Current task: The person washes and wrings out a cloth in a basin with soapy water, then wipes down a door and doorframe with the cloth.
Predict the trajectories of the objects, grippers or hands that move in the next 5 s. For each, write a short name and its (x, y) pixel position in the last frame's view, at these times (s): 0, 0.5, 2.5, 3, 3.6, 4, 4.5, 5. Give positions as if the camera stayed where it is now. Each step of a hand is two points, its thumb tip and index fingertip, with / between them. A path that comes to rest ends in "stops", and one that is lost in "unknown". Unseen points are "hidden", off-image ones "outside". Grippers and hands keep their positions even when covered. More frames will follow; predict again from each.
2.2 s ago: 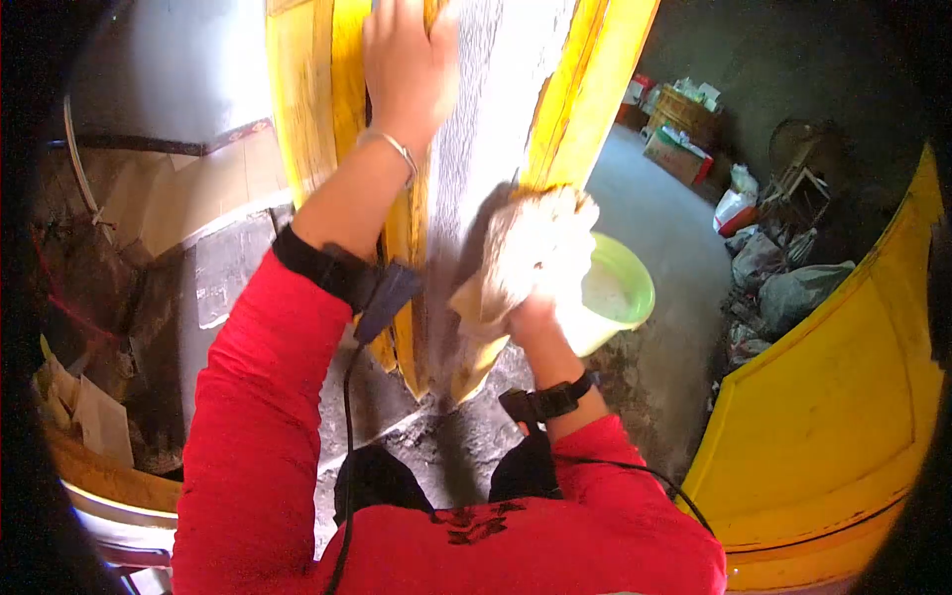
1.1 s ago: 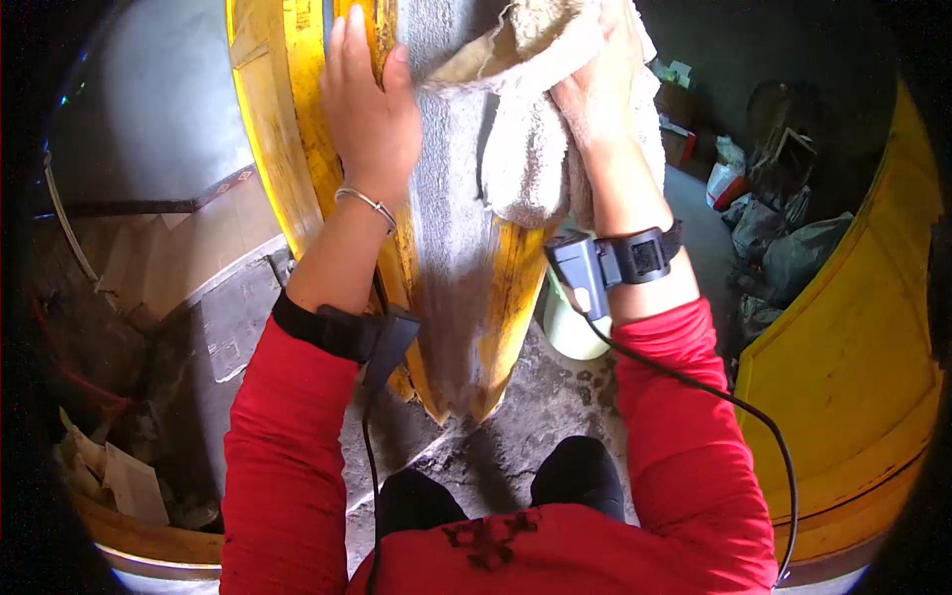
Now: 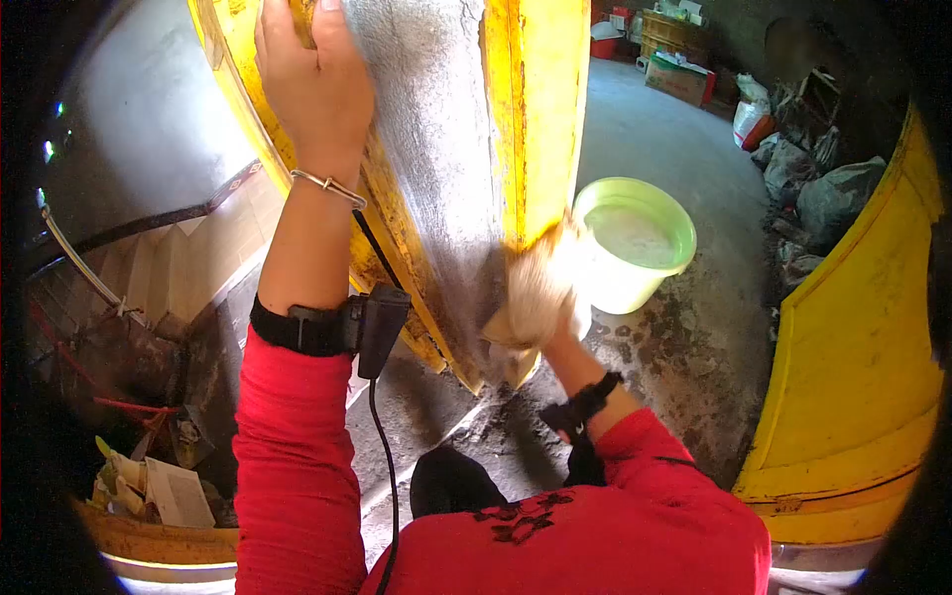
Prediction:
off-white cleaning cloth: (543, 286) (526, 137) hidden (525, 309) (509, 344) (514, 278) (525, 198) (557, 335)
left hand: outside (322, 4)/outside unknown
right hand: (520, 260)/(531, 235) (547, 94)/(572, 53) unknown

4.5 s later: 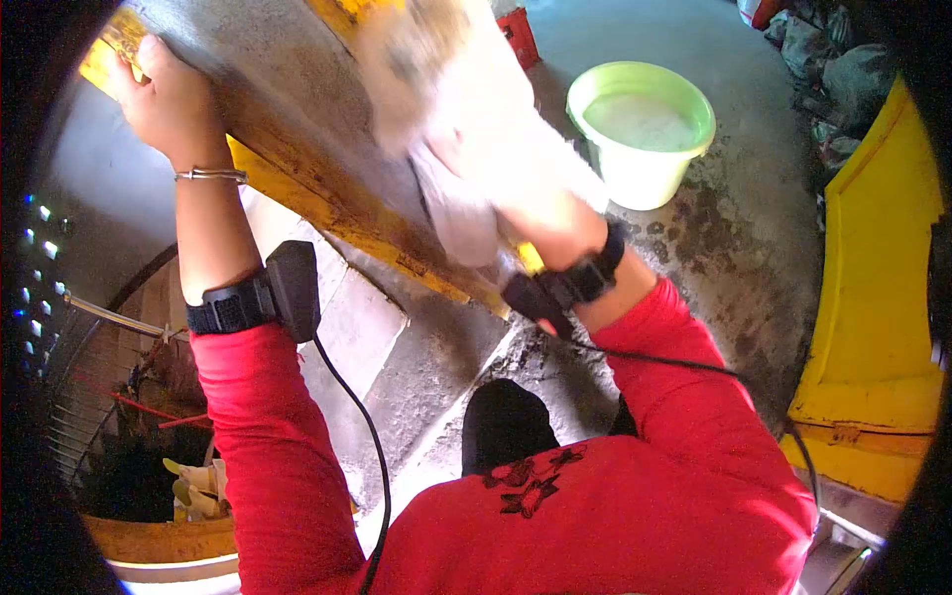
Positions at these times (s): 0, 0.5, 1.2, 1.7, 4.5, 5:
off-white cleaning cloth: (446, 97) (568, 242) (604, 265) (563, 287) hidden hidden
right hand: (450, 146)/(466, 98) (569, 212)/(571, 208) (611, 247)/(610, 256) (559, 262)/(566, 270) unknown

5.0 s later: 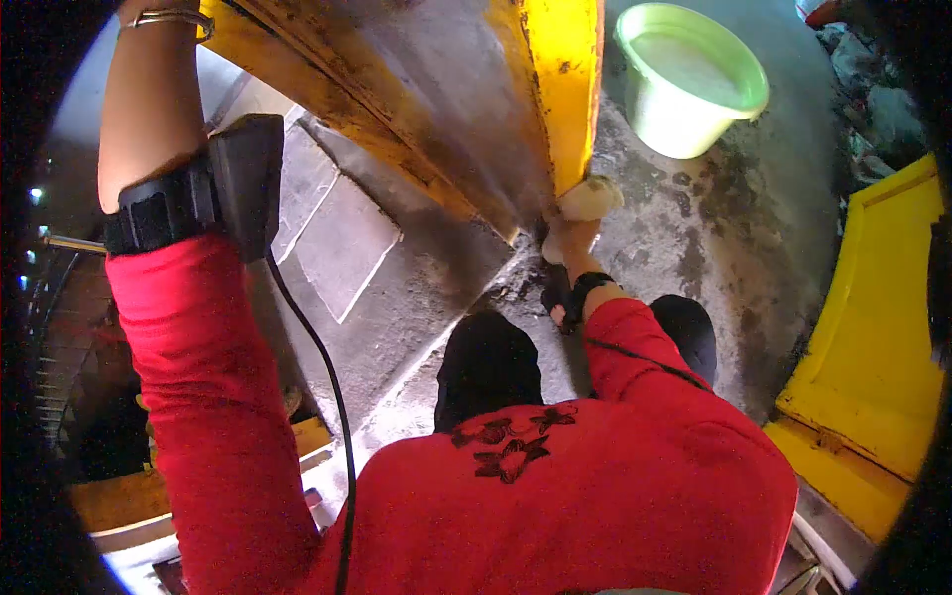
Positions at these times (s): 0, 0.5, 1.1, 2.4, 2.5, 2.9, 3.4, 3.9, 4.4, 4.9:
off-white cleaning cloth: hidden (577, 217) (618, 150) (596, 198) (599, 188) (620, 78) (605, 187) (605, 192) outside (653, 72)

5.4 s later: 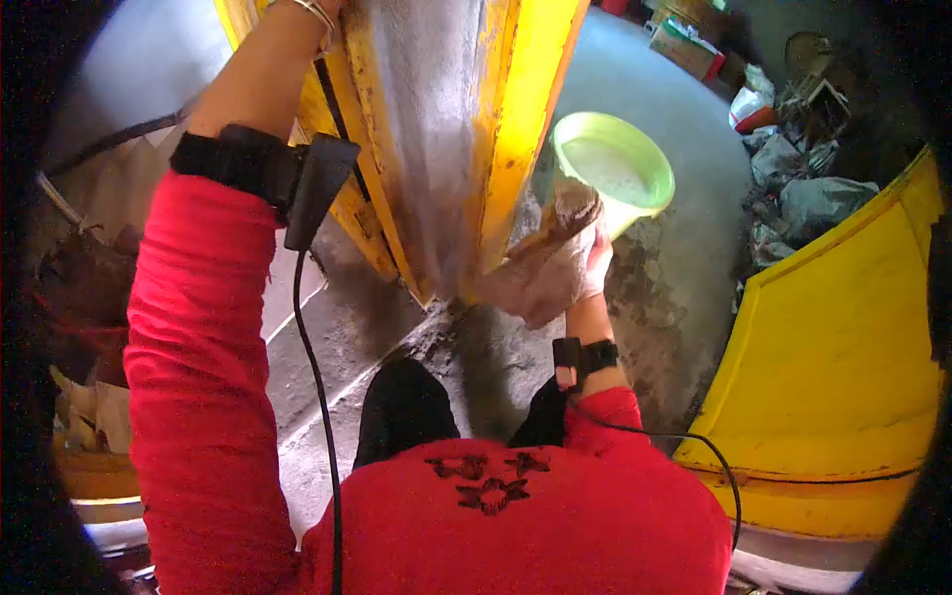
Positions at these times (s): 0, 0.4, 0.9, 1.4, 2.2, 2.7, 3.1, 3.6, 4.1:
off-white cleaning cloth: (623, 94) outside (552, 163) outside (538, 89) (540, 85) (543, 79) hidden hidden

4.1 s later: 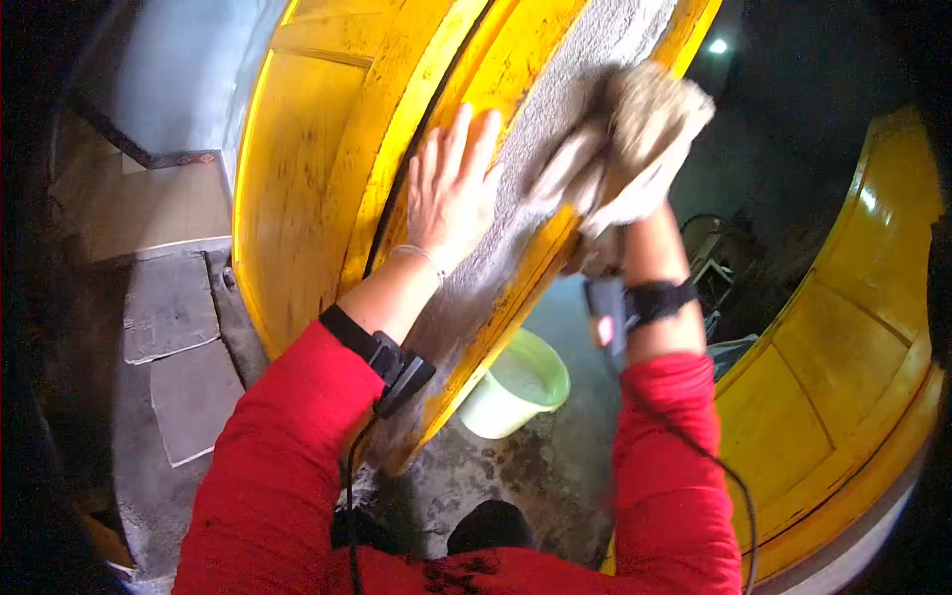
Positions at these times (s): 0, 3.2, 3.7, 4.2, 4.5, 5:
off-white cleaning cloth: (632, 141) hidden hidden hidden (464, 483) (489, 510)

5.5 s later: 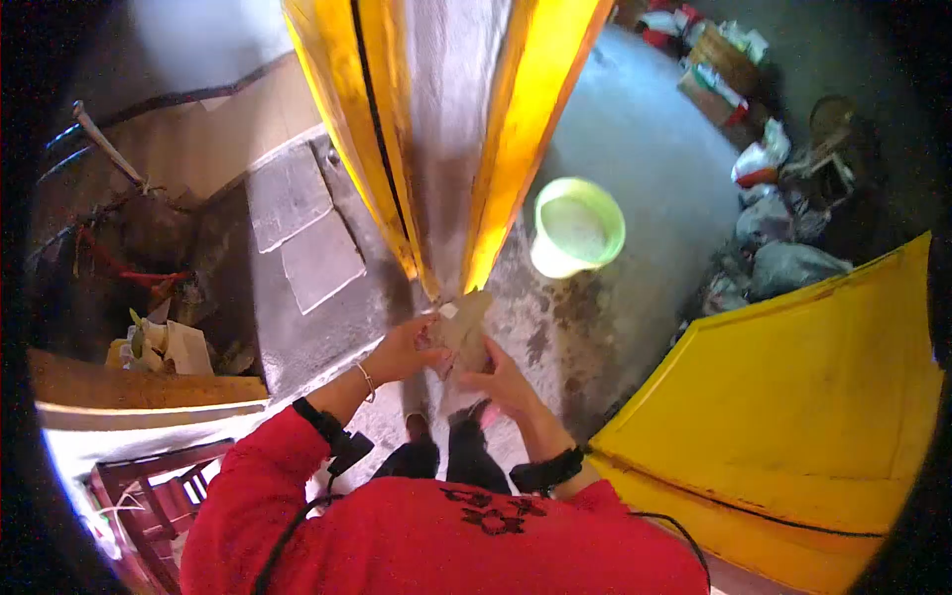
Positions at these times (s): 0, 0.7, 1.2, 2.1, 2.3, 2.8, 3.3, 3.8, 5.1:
off-white cleaning cloth: (463, 339) (556, 330) (498, 149) hidden hidden hidden hidden hidden outside
left hand: (440, 349)/(438, 321) (530, 368)/(536, 285) (471, 119)/(484, 55) unknown
right hand: (462, 376)/(474, 336) (578, 309)/(582, 230) (583, 208)/(672, 144) unknown

